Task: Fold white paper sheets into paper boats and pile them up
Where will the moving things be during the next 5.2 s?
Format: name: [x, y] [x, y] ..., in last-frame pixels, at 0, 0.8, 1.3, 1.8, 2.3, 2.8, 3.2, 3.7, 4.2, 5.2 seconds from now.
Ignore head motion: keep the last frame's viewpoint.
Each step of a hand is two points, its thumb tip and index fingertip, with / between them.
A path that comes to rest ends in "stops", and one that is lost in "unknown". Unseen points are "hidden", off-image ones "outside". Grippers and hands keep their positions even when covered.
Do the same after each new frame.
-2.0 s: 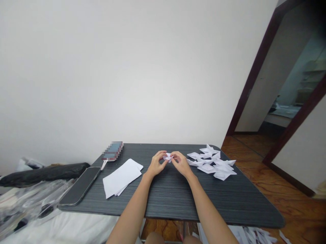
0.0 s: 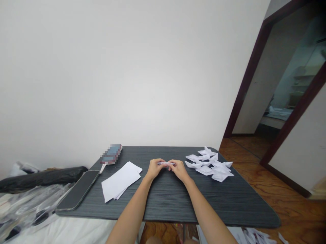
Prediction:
white paper boat: [166, 164] [170, 162] [189, 176] [203, 177] stops
white paper sheet: [120, 181] [120, 181] [120, 181] [120, 181] [120, 181] [120, 181] [122, 165] [165, 167] [170, 158] [169, 173]
left hand: [167, 164]/[166, 164] [157, 159]/[160, 158] [159, 159]/[161, 163] [159, 160]/[161, 163] [137, 190]/[135, 169] [131, 176]/[131, 176] [131, 156]/[128, 161] [160, 155]/[160, 157] [162, 157]/[163, 158] [163, 159]/[168, 162]
right hand: [169, 164]/[167, 166] [176, 162]/[172, 161] [197, 177]/[194, 171] [211, 185]/[219, 172] [175, 182]/[167, 177] [175, 182]/[168, 178] [172, 175]/[167, 172] [174, 157]/[171, 163] [176, 157]/[173, 156] [172, 163]/[168, 162]

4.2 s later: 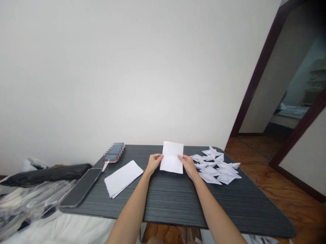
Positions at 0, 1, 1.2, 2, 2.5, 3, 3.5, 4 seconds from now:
white paper sheet: [172, 157] [171, 173] [170, 175] [169, 170] [169, 169] stops
left hand: [164, 156]/[165, 157] [165, 158]/[170, 162] [167, 167]/[171, 163] [170, 169]/[176, 164] [167, 156]/[169, 155] [168, 157]/[169, 157] [167, 156]/[168, 157] [165, 155]/[167, 156]
right hand: [179, 156]/[176, 155] [174, 163]/[171, 162] [173, 165]/[169, 162] [174, 161]/[172, 159] [175, 159]/[173, 159] [175, 159]/[175, 159] [176, 159]/[174, 155] [175, 159]/[174, 163]

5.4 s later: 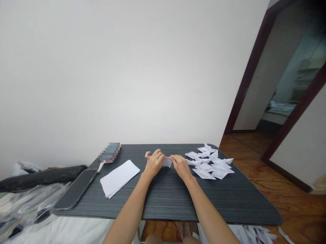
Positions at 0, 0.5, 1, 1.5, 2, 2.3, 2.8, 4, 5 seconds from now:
white paper sheet: [167, 162] [160, 150] [168, 156] [169, 160] [170, 160] [170, 160] [171, 167] [168, 166] [171, 161]
left hand: [164, 157]/[166, 158] [151, 150]/[153, 151] [161, 155]/[162, 154] [161, 155]/[163, 152] [164, 156]/[166, 161] [165, 156]/[166, 161] [168, 163]/[167, 169] [165, 157]/[166, 166] [167, 161]/[167, 161]
right hand: [170, 158]/[167, 159] [176, 152]/[173, 153] [171, 156]/[168, 156] [173, 159]/[169, 155] [174, 159]/[171, 158] [174, 159]/[172, 159] [175, 157]/[170, 156] [169, 160]/[168, 162] [174, 155]/[171, 155]

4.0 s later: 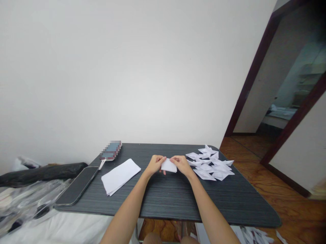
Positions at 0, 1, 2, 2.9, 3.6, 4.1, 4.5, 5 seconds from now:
white paper sheet: [169, 165] [172, 161] [173, 158] [172, 161] stops
left hand: [167, 157]/[167, 166] [168, 160]/[169, 161] [168, 159]/[169, 154] [168, 160]/[168, 152] [170, 162]/[169, 154] [165, 162]/[170, 156] [165, 159]/[166, 166] [164, 154]/[166, 166]
right hand: [171, 159]/[170, 162] [175, 155]/[172, 155] [175, 156]/[175, 159] [173, 158]/[177, 155] [172, 161]/[173, 151] [174, 159]/[173, 157] [178, 156]/[175, 155] [172, 161]/[168, 158]

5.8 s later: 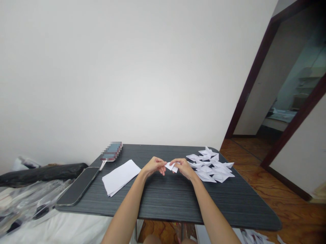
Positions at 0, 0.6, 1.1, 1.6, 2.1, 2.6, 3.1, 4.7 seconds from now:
left hand: [167, 163]/[167, 168] [167, 160]/[165, 169] [167, 163]/[167, 169] [166, 158]/[169, 156] stops
right hand: [173, 165]/[170, 165] [175, 159]/[170, 154] [172, 163]/[171, 163] [174, 159]/[173, 160] [172, 160]/[171, 160] [171, 161]/[170, 162] [170, 162]/[170, 162] [170, 166]/[167, 168]

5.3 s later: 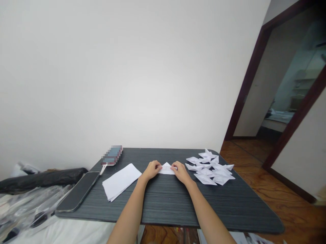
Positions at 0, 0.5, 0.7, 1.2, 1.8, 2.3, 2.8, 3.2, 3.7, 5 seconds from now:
left hand: [161, 167]/[162, 168] [162, 169]/[168, 169] [165, 171]/[169, 171] [161, 169]/[161, 170] [161, 165]/[162, 163] [163, 168]/[165, 168] [161, 165]/[163, 163] [161, 166]/[166, 164] [159, 169]/[163, 169] [161, 160]/[164, 162]

